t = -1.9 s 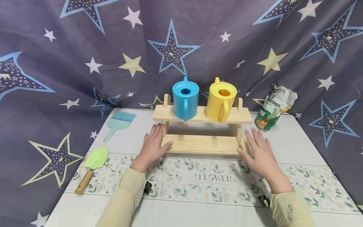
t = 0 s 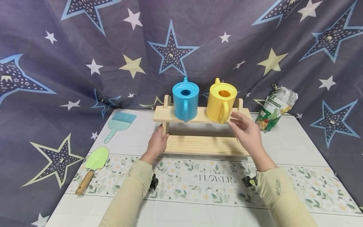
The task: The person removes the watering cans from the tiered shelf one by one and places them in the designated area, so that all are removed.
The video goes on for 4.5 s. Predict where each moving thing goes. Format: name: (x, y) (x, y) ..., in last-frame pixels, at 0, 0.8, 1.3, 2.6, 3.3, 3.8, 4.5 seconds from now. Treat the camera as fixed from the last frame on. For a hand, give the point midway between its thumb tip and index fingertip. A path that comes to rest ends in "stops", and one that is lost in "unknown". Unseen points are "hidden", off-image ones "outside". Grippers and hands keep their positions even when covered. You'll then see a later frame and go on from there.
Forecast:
yellow watering can: (221, 102) (221, 102) (221, 103) (222, 103) (231, 104) (237, 105) (248, 109)
right hand: (226, 117) (220, 114) (218, 115) (220, 115) (230, 117) (237, 119) (249, 124)

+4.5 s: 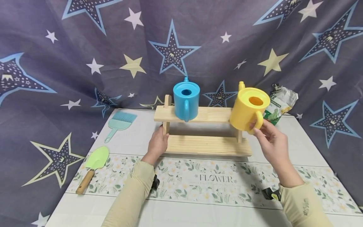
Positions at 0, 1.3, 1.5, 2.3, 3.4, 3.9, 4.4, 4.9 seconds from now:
yellow watering can: (249, 109) (272, 116) (276, 118) (281, 124) (277, 131) (276, 134) (273, 139) (271, 142)
right hand: (250, 124) (274, 131) (277, 133) (283, 139) (279, 145) (277, 149) (274, 152) (273, 154)

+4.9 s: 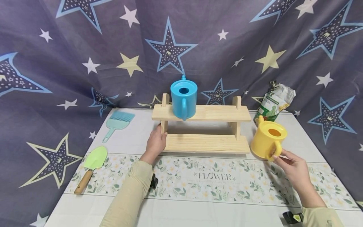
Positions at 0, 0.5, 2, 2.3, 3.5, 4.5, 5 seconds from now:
right hand: (270, 151) (269, 152) (282, 149) (280, 143) (240, 130) (221, 125) (216, 123)

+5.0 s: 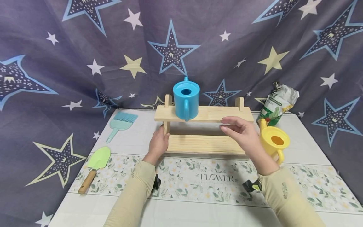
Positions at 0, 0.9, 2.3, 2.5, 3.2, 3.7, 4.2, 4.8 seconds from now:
right hand: (218, 124) (208, 123) (191, 119) (189, 118) (183, 116) (181, 115) (182, 114) (186, 113)

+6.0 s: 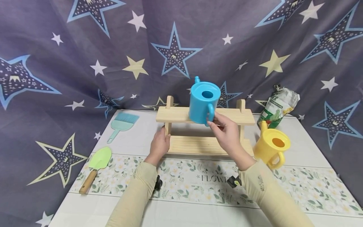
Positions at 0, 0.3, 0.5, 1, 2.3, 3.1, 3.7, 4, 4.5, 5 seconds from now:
blue watering can: (204, 102) (209, 103) (214, 104) (226, 106) (258, 111) (276, 114) (285, 116) (290, 119) (303, 122) (316, 124)
right hand: (204, 116) (210, 118) (215, 120) (226, 122) (259, 127) (276, 130) (287, 132) (293, 134) (305, 138) (316, 139)

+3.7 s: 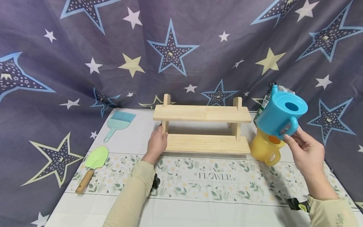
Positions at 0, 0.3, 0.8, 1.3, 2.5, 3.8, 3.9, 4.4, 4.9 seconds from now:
blue watering can: (281, 113) (286, 116) (298, 119) (311, 121) (314, 130) (301, 141) (301, 141) (298, 144) (298, 147)
right hand: (283, 129) (288, 131) (301, 134) (311, 136) (314, 145) (304, 155) (303, 155) (297, 158) (295, 163)

